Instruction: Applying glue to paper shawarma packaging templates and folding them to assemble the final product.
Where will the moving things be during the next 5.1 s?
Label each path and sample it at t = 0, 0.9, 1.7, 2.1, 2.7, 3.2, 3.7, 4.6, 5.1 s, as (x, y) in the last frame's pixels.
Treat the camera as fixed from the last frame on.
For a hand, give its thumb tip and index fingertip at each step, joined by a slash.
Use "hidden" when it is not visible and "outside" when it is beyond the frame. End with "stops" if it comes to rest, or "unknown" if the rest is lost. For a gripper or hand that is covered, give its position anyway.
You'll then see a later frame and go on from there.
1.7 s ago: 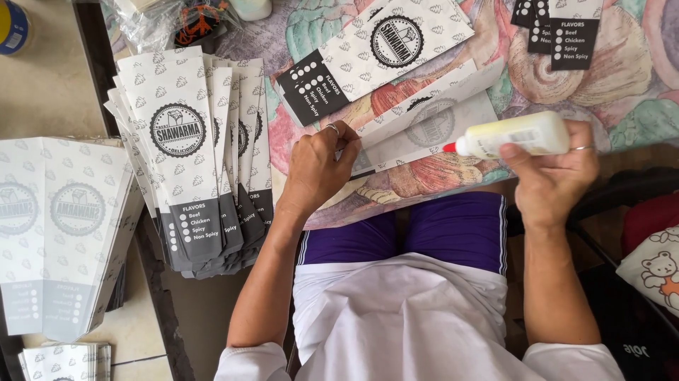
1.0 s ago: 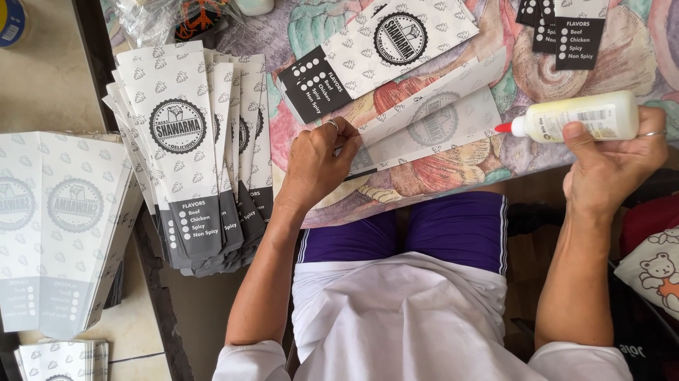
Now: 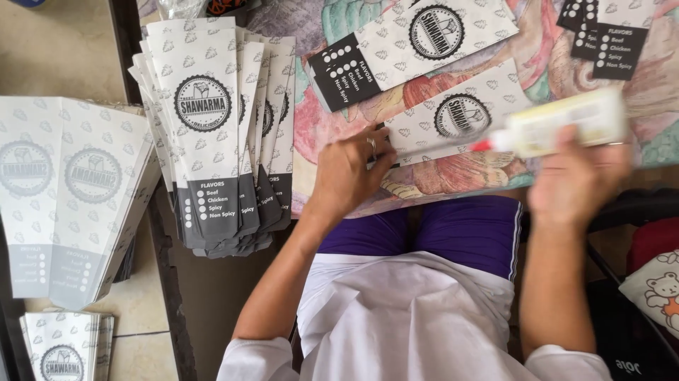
white glue bottle with red tip: (562, 124) (607, 113) stops
printed shawarma paper sleeve: (443, 122) (431, 127) (433, 127) (432, 130) (432, 131) (432, 130) (432, 132) (423, 183) (196, 122)
left hand: (393, 156)/(390, 158) (379, 164)/(388, 159) (374, 170)/(396, 163) (411, 148)/(399, 156) (428, 138)/(431, 101) (341, 165)/(331, 133) (385, 158)/(388, 134) (371, 203)/(377, 210) (204, 155)/(180, 144)
right hand: (564, 125)/(600, 105) (503, 143)/(497, 146) (477, 151)/(495, 142) (481, 157)/(477, 91) (484, 153)/(494, 68) (487, 160)/(498, 65) (465, 147)/(498, 64) (526, 106)/(548, 55) (451, 79)/(437, 76)

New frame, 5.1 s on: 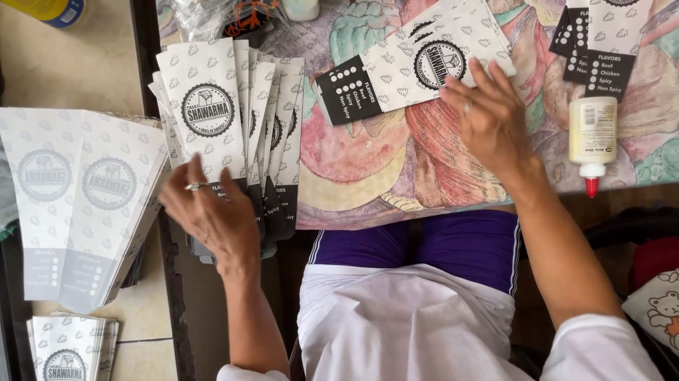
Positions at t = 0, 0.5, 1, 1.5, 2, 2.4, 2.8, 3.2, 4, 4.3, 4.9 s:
white glue bottle with red tip: (593, 135) (604, 120) (599, 136) (630, 147) (592, 156) (545, 159) (424, 167) (468, 150) (589, 133) stops
printed shawarma paper sleeve: (418, 73) (421, 72) (433, 139) (440, 136) (442, 132) (440, 131) (433, 127) (433, 127) (431, 140) stops
left hand: (216, 163)/(195, 152) (380, 133)/(388, 89) (392, 164)/(392, 170) (396, 147)/(384, 154) (387, 138)/(375, 145) (383, 135)/(376, 143) (379, 132)/(375, 137) (387, 141)/(384, 150) (384, 173)/(392, 168) (381, 175)/(392, 169) (375, 178)/(393, 168)
right hand: (450, 97)/(438, 94) (587, 96)/(598, 85) (588, 139)/(612, 139) (617, 155)/(672, 137) (583, 159)/(625, 161) (537, 163)/(576, 159) (420, 175)/(444, 160) (478, 157)/(500, 132) (489, 160)/(484, 160) stops

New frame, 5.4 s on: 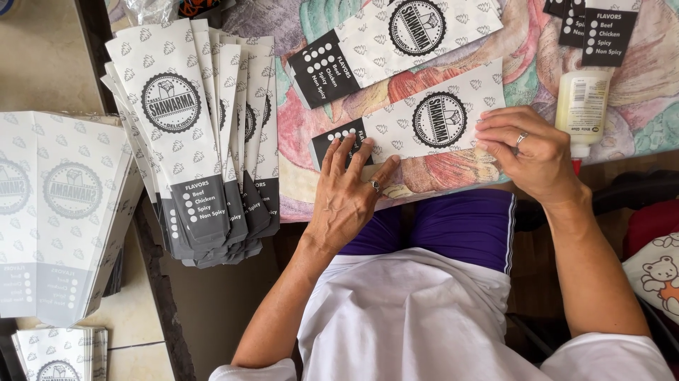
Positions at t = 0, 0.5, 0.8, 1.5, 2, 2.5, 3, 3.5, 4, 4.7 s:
printed shawarma paper sleeve: (416, 125) (416, 125) (415, 126) (414, 127) (416, 125) (418, 126) (408, 165) (414, 183) (176, 123) (205, 126)
printed shawarma paper sleeve: (395, 40) (395, 40) (395, 40) (395, 40) (395, 40) (395, 40) (395, 40) (395, 40) (426, 128) (430, 129)
left hand: (381, 174)/(396, 159) (389, 174)/(396, 157) (389, 172)/(396, 160) (442, 124)/(442, 124) (331, 166)/(308, 140) (391, 168)/(381, 134) (391, 199)/(385, 176) (378, 205)/(388, 192) (189, 146)/(130, 137) (370, 165)/(382, 156)
right hand: (477, 138)/(477, 137) (468, 144)/(453, 121) (474, 151)/(455, 79) (494, 146)/(485, 67) (498, 145)/(485, 64) (395, 193)/(390, 124) (480, 89)/(498, 50) (448, 55)/(433, 43) (476, 145)/(467, 137) (507, 136)/(497, 140)

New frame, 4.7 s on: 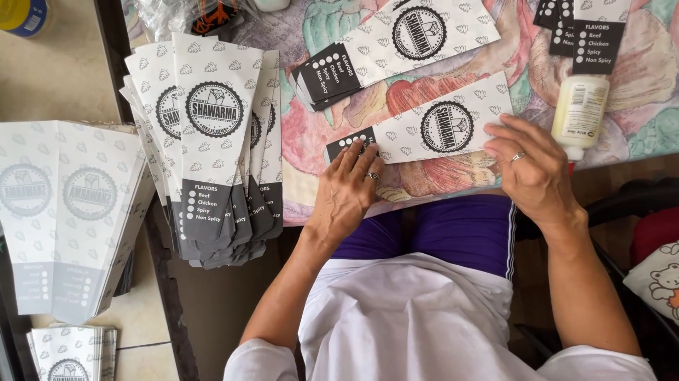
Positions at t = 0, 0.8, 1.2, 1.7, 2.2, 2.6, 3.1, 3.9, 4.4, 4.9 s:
printed shawarma paper sleeve: (424, 134) (413, 140) (413, 140) (413, 140) (413, 140) (413, 140) (413, 140) (413, 138) (420, 146) (415, 150)
thin stack of shawarma sleeves: (398, 48) (396, 47) (400, 37) (398, 35) (418, 117) (420, 131) (416, 141) (513, 145) (468, 162) (453, 160)
left hand: (368, 169)/(379, 160) (360, 129)/(343, 136) (361, 60)/(344, 36) (359, 77)/(349, 58) (392, 158)/(373, 151) (400, 166)/(384, 163) (407, 177)/(390, 165) (383, 143)/(370, 120) (408, 174)/(412, 166) (175, 174)/(144, 198)
right hand: (498, 140)/(489, 144) (443, 47)/(429, 49) (435, 54)/(434, 55) (441, 91)/(438, 83) (434, 149)/(475, 112) (446, 155)/(470, 129) (436, 164)/(447, 162) (479, 166)/(534, 122) (445, 180)/(464, 141) (438, 179)/(451, 142)

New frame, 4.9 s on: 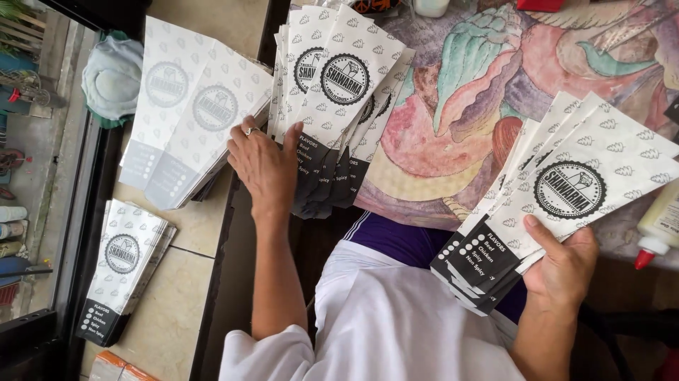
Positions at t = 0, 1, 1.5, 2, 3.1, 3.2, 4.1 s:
thin stack of shawarma sleeves: (550, 206) (410, 159) (398, 163) (504, 169) (345, 120) (334, 131) (335, 104)
thick stack of shawarma sleeves: (332, 112) (339, 117) (333, 117) (271, 35) (320, 116) stops
left hand: (298, 123)/(259, 133) (351, 137)/(310, 136) (358, 149)/(330, 133) (270, 137)/(259, 106) (254, 146)/(268, 129) (224, 165)/(274, 126) (347, 160)/(335, 127)
right hand: (527, 217)/(551, 190) (402, 168)/(414, 140) (390, 170)/(396, 146) (491, 175)/(505, 145) (342, 121)/(363, 82) (339, 131)/(366, 85) (433, 188)/(449, 141)

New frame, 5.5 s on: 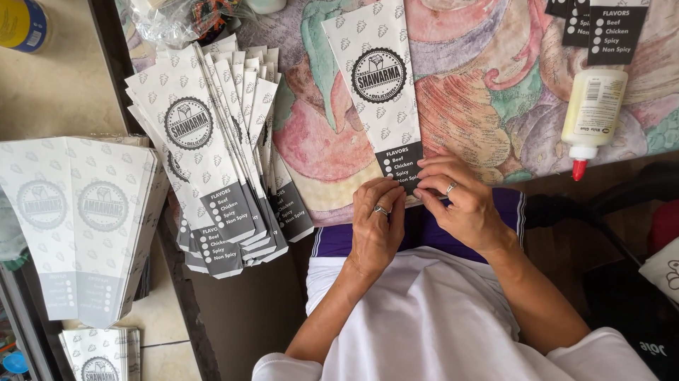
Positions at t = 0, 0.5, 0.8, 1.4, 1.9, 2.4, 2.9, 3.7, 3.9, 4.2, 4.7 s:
printed shawarma paper sleeve: (384, 98) (387, 95) (425, 86) (516, 69) (515, 69) (515, 69) (515, 69) (521, 69) stops
printed shawarma paper sleeve: hidden hidden hidden (335, 98) (390, 96) (404, 93) (411, 92) (427, 87) (461, 78) stops
printed shawarma paper sleeve: hidden hidden hidden (309, 115) (323, 117) (308, 120) (308, 120) (308, 120) (308, 120) (308, 120) (336, 115)
left hand: (405, 191)/(403, 189) (400, 194)/(403, 194) (318, 190)/(322, 175) (369, 188)/(387, 141) (357, 182)/(360, 155) (417, 197)/(422, 185) (430, 194)/(425, 190) (423, 186)/(442, 160) (447, 177)/(472, 154) (456, 177)/(479, 152) (360, 195)/(366, 158)
right hand: (412, 187)/(419, 186) (429, 182)/(408, 178) (446, 183)/(436, 167) (495, 176)/(484, 151) (398, 207)/(387, 188) (431, 198)/(431, 186) (436, 188)/(437, 186) (518, 168)/(519, 147) (519, 168)/(521, 148) (520, 167)/(523, 147) (484, 175)/(483, 157)

